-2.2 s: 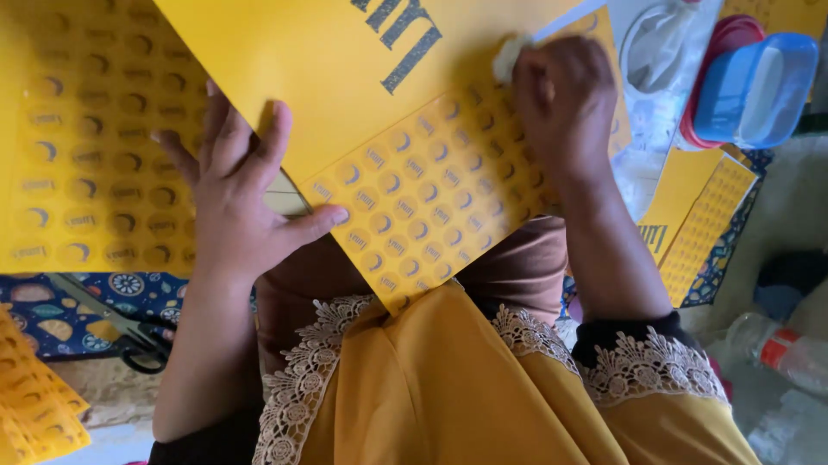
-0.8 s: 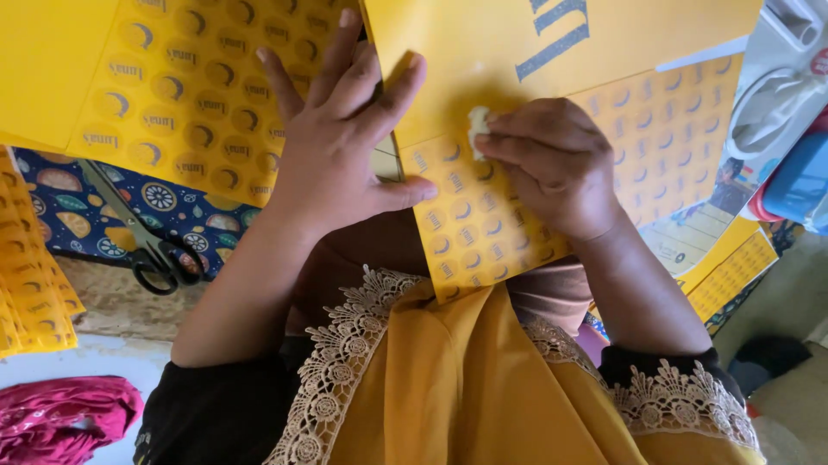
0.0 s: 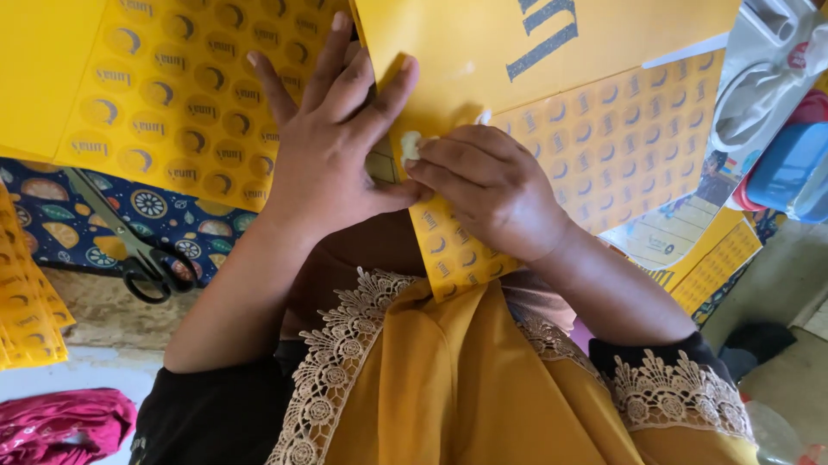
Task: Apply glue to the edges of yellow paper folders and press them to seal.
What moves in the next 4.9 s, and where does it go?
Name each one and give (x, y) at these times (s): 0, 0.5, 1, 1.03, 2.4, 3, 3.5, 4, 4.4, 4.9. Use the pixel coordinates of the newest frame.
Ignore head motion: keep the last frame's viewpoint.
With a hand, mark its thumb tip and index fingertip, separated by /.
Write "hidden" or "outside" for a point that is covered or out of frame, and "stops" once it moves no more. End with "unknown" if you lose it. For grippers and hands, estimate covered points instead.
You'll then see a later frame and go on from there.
crumpled white tissue wad: (413, 147) (501, 120) (630, 82) (630, 83) (469, 131) (657, 69) (637, 76) (467, 128) (426, 144) (451, 134)
right hand: (434, 171)/(414, 164) (508, 131)/(500, 130) (638, 89)/(628, 91) (638, 90)/(628, 90) (465, 157)/(463, 145) (666, 84)/(655, 84) (642, 87)/(634, 86) (462, 153)/(458, 144) (426, 166)/(421, 165) (456, 153)/(444, 148)

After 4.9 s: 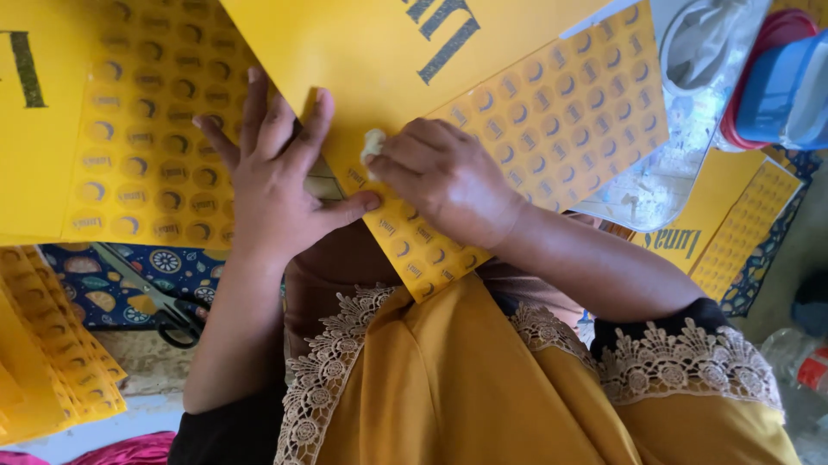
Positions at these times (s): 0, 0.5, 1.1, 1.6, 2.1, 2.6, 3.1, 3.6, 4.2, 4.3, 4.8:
yellow Luna's paper folder: (440, 88) (434, 94) (452, 88) (500, 115) (535, 214) (625, 398) outside (69, 355) outside outside hidden
crumpled white tissue wad: (374, 146) (393, 144) (482, 92) (623, 52) (683, 123) (696, 146) (682, 151) (665, 140) (655, 143) stops
left hand: (382, 199)/(323, 97) (392, 201)/(326, 97) (379, 196)/(324, 92) (389, 196)/(314, 94) (371, 198)/(321, 138) (419, 304)/(398, 268) (425, 416)/(429, 367) outside (177, 337)/(28, 408) (309, 294)/(211, 289) (552, 274)/(563, 265)
right hand: (383, 161)/(371, 160) (407, 150)/(393, 153) (486, 100)/(475, 115) (650, 54)/(640, 45) (692, 139)/(697, 133) (709, 153)/(711, 151) (701, 150)/(702, 148) (684, 142)/(680, 145) (725, 205)/(775, 189) (745, 233)/(751, 217) (678, 266)/(699, 262)

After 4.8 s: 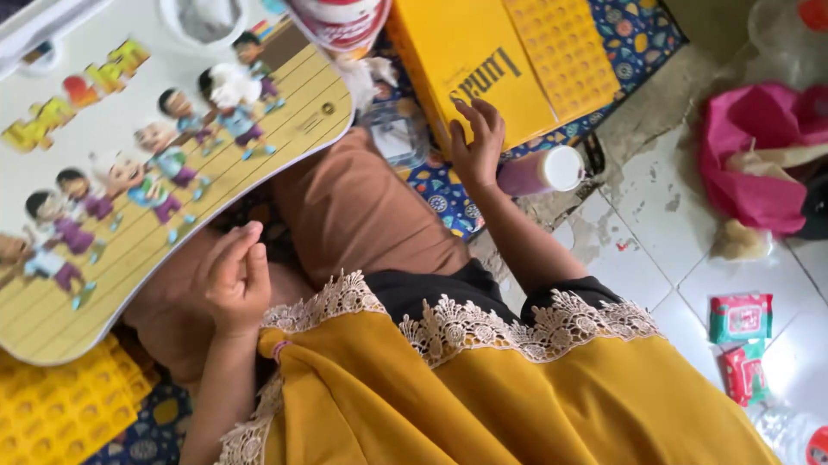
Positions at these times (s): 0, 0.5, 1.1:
yellow Luna's paper folder: (505, 65) (505, 65) (489, 29)
left hand: (262, 242)/(258, 229) (392, 186)/(395, 166) (509, 119)/(478, 91)
right hand: (457, 120)/(460, 103) (454, 160)/(463, 124) (459, 193)/(478, 160)

